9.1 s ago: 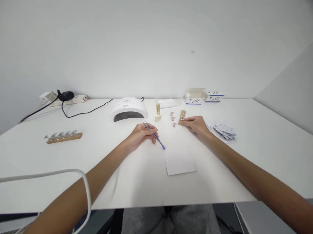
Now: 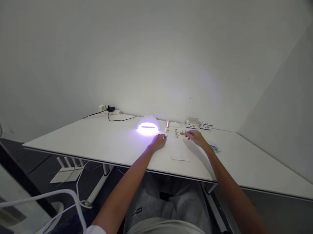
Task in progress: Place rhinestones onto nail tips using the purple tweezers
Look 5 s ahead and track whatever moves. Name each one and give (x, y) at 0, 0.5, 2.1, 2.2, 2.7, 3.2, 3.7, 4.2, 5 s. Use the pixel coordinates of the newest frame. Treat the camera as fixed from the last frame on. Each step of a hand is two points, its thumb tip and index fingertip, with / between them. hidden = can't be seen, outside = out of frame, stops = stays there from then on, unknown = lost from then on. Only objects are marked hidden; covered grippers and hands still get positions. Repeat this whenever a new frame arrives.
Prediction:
purple tweezers: (164, 137) (166, 137) (165, 137) (166, 137) (146, 142) (142, 143) (141, 143) (141, 145) (141, 147)
white paper sheet: (179, 154) (179, 154) (178, 150) (176, 150) (162, 157) (155, 148) (154, 149) (154, 151) (155, 153)
left hand: (165, 139)/(166, 139) (166, 138)/(166, 140) (166, 139)/(167, 139) (167, 139)/(167, 140) (147, 141)/(150, 140) (145, 141)/(148, 140) (144, 143)/(145, 141) (145, 145)/(146, 145) (146, 145)/(146, 145)
right hand: (186, 133)/(185, 135) (182, 146)/(181, 142) (179, 144)/(180, 144) (177, 152)/(178, 145) (161, 156)/(165, 148) (152, 145)/(152, 141) (152, 141)/(151, 141) (152, 140)/(152, 143) (151, 141)/(151, 144)

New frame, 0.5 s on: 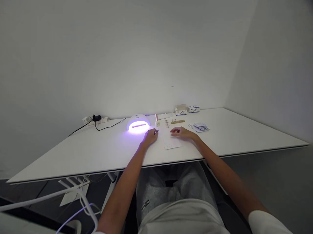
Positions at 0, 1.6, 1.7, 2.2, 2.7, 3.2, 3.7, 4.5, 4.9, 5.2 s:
purple tweezers: (156, 131) (156, 132) (156, 132) (137, 143) (133, 144) (133, 145) stops
white paper sheet: (172, 143) (170, 141) (168, 141) (155, 152) (146, 145) (145, 147) (144, 149) (145, 151) (142, 151) (141, 152)
left hand: (157, 133)/(158, 134) (157, 133)/(158, 134) (157, 133)/(158, 134) (137, 141)/(141, 139) (135, 142)/(138, 139) (135, 144)/(136, 141) (137, 145)/(138, 145) stops
right hand: (172, 135)/(171, 133) (169, 135)/(171, 134) (169, 143)/(170, 136) (154, 151)/(157, 142) (143, 143)/(143, 139) (142, 140)/(142, 139) (142, 139)/(143, 142) stops

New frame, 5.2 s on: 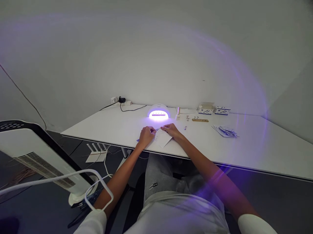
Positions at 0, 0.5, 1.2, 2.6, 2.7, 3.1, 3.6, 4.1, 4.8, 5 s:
purple tweezers: (152, 132) (151, 132) (151, 131) (152, 130) (154, 129) (165, 132) (165, 134) (166, 133) (166, 133) (165, 129)
white paper sheet: (163, 138) (163, 138) (166, 136) (172, 137) stops
nail tip on a small metal stand: (185, 127) (185, 127) (185, 127) (182, 127) (179, 127) (173, 130) stops
left hand: (156, 131)/(156, 131) (156, 129)/(156, 131) (156, 128)/(156, 130) (157, 129)/(157, 130) (158, 128)/(158, 129) (168, 130)/(169, 131) (169, 132)/(169, 133) (169, 132)/(169, 132) (168, 131)/(168, 132) (167, 129)/(169, 128)
right hand: (160, 128)/(160, 130) (161, 128)/(161, 131) (162, 127)/(161, 129) (181, 127)/(183, 126) (178, 128)/(179, 127) (173, 131)/(174, 131) stops

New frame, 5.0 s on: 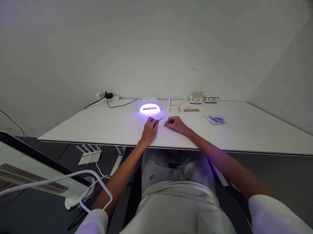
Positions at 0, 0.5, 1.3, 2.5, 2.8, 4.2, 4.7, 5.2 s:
left hand: (158, 122)/(160, 121) (152, 116)/(150, 117) (156, 117)/(154, 118) stops

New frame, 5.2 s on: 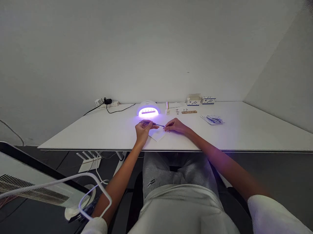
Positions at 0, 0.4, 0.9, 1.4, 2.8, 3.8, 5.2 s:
purple tweezers: (154, 124) (152, 123) (152, 123) (152, 124) (141, 113) (142, 130) (141, 130)
left hand: (153, 121)/(151, 122) (152, 121)/(151, 122) (152, 120)/(151, 122) (153, 121)/(151, 122) (142, 117)/(144, 114) (144, 129)/(144, 129) (144, 129)/(144, 129)
right hand: (164, 129)/(164, 129) (167, 126)/(166, 126) (167, 128)/(168, 126) (170, 128)/(169, 126) (167, 120)/(166, 119) (152, 125)/(152, 124) (153, 126)/(152, 125)

